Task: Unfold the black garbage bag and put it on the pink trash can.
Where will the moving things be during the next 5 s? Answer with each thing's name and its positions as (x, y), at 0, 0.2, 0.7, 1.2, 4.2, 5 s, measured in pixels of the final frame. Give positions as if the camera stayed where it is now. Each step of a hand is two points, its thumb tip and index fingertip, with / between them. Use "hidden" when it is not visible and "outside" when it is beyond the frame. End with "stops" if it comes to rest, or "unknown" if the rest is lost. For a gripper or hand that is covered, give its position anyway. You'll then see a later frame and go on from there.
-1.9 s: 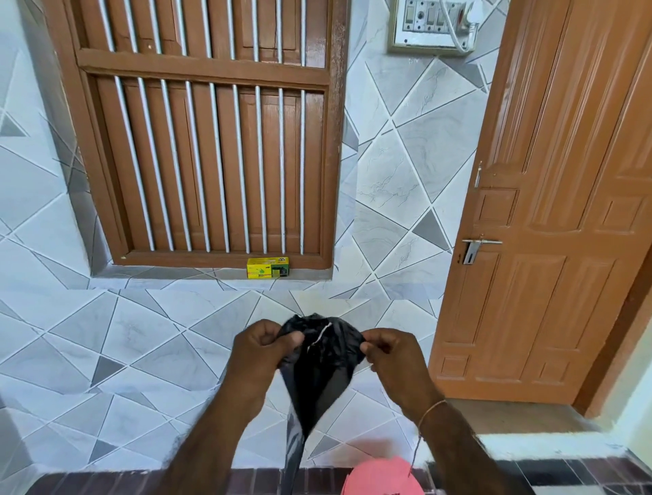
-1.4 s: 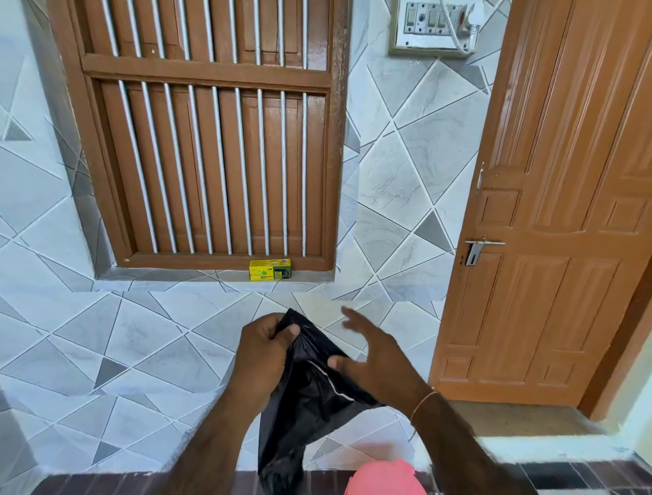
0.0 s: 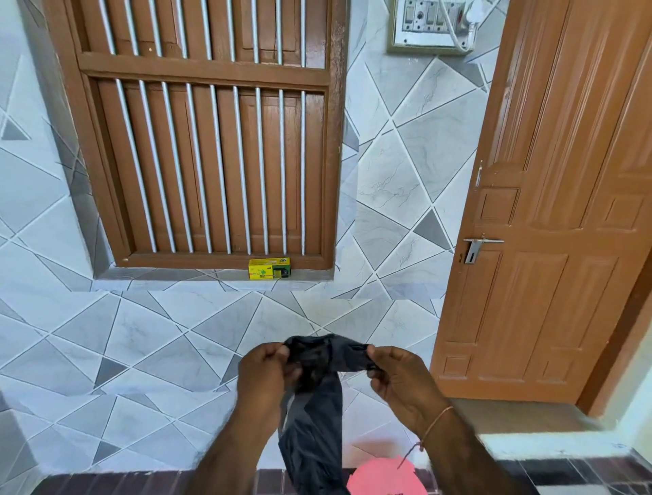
black garbage bag: (316, 393) (318, 383) (326, 391) (322, 400) outside (361, 442)
left hand: (286, 354)/(294, 350) (261, 361)/(262, 343) (292, 362)/(295, 335) (288, 357)/(316, 343) (271, 459)/(274, 431) (286, 380)/(282, 373)
right hand: (366, 352)/(368, 357) (391, 360)/(391, 372) (392, 369)/(390, 348) (350, 381)/(340, 372) (441, 485)/(442, 468) (453, 487)/(451, 477)

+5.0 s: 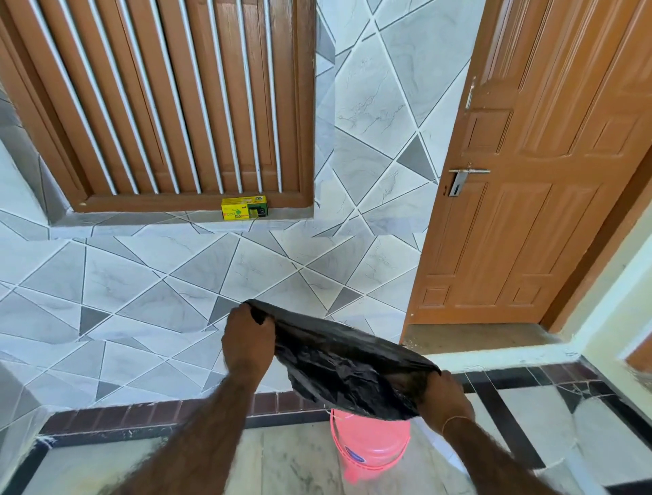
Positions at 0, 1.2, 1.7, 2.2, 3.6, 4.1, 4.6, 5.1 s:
black garbage bag: (341, 367) (342, 384) (337, 386) (327, 364) (386, 374) (368, 360) (342, 343) (341, 345)
left hand: (265, 316)/(260, 310) (282, 332)/(301, 306) (278, 325)/(288, 318) (240, 362)/(228, 354) (312, 357)/(309, 351) (302, 364)/(299, 350) (279, 346)/(282, 332) (277, 351)/(281, 330)
right hand: (426, 398)/(425, 391) (394, 338)/(387, 333) (383, 323)/(377, 320) (412, 344)/(408, 330) (466, 355)/(455, 344) (432, 351)/(432, 332) (408, 349)/(408, 331) (403, 352)/(405, 328)

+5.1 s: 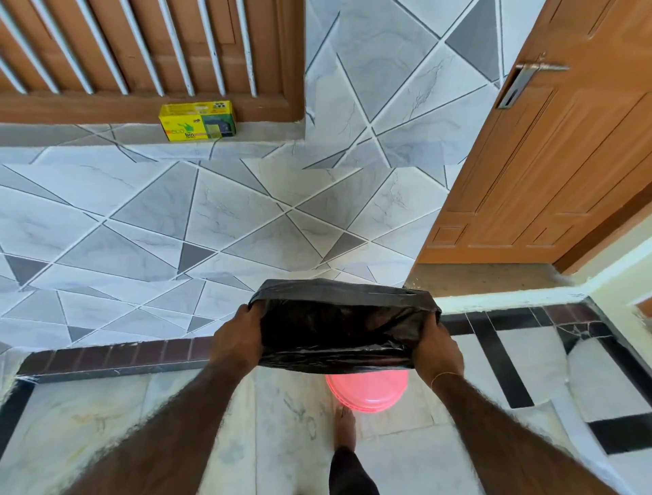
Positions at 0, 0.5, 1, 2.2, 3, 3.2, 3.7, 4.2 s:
black garbage bag: (341, 327) (326, 328) (325, 326) (384, 338) (369, 349) (368, 351) (364, 364) (364, 369)
left hand: (256, 335)/(260, 304) (247, 324)/(250, 292) (243, 327)/(244, 297) (340, 330)/(345, 312) (340, 352)/(341, 327) (341, 356)/(343, 329) (333, 365)/(330, 339) (333, 369)/(330, 342)
right hand: (423, 337)/(427, 304) (407, 342)/(411, 313) (405, 332)/(405, 308) (430, 351)/(438, 338) (396, 371)/(401, 361) (394, 374)/(397, 368) (401, 381)/(407, 389) (404, 399)/(409, 385)

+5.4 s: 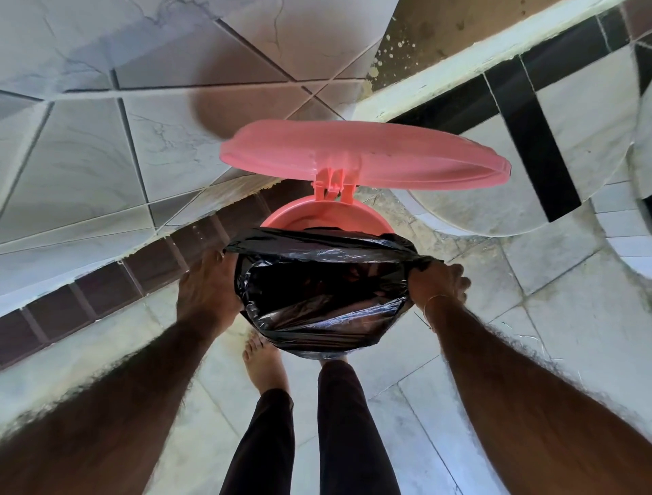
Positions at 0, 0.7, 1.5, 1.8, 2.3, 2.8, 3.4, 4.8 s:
black garbage bag: (324, 291) (323, 279) (328, 272) (327, 271) (325, 278) stops
left hand: (242, 298)/(237, 255) (253, 223)/(253, 238) (284, 212)/(284, 202) (272, 225)/(276, 237) (267, 287)/(243, 265) (281, 330)/(253, 309) (273, 352)/(271, 337) (290, 212)/(284, 199)
right hand: (420, 269)/(426, 271) (395, 236)/(406, 244) (407, 228)/(395, 250) (396, 245)/(400, 258) (413, 289)/(413, 281) (375, 344)/(379, 332) (366, 375)/(363, 335) (374, 194)/(369, 213)

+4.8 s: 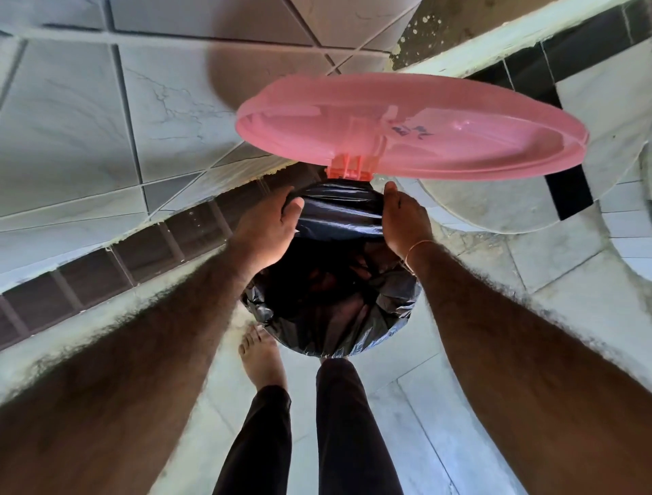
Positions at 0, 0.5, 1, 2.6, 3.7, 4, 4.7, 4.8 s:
left hand: (301, 200)/(294, 186) (297, 283)/(306, 259) (312, 268)/(320, 252) (287, 266)/(294, 232) (289, 204)/(286, 201) (282, 222)/(284, 214) (277, 293)/(284, 286) (263, 305)/(268, 304)
right hand: (392, 184)/(383, 204) (335, 243)/(326, 236) (336, 270)/(336, 263) (330, 269)/(330, 255) (390, 185)/(381, 210) (409, 200)/(404, 201) (369, 304)/(368, 291) (383, 313)/(380, 302)

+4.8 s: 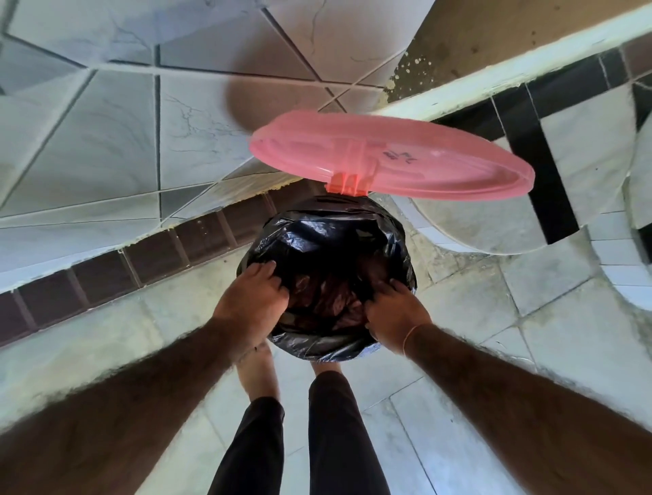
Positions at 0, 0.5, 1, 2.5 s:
left hand: (261, 305)/(265, 306) (296, 357)/(291, 353) (256, 259)/(257, 256) (235, 298)/(239, 310)
right hand: (374, 321)/(372, 311) (342, 350)/(343, 341) (412, 245)/(404, 257) (420, 304)/(411, 315)

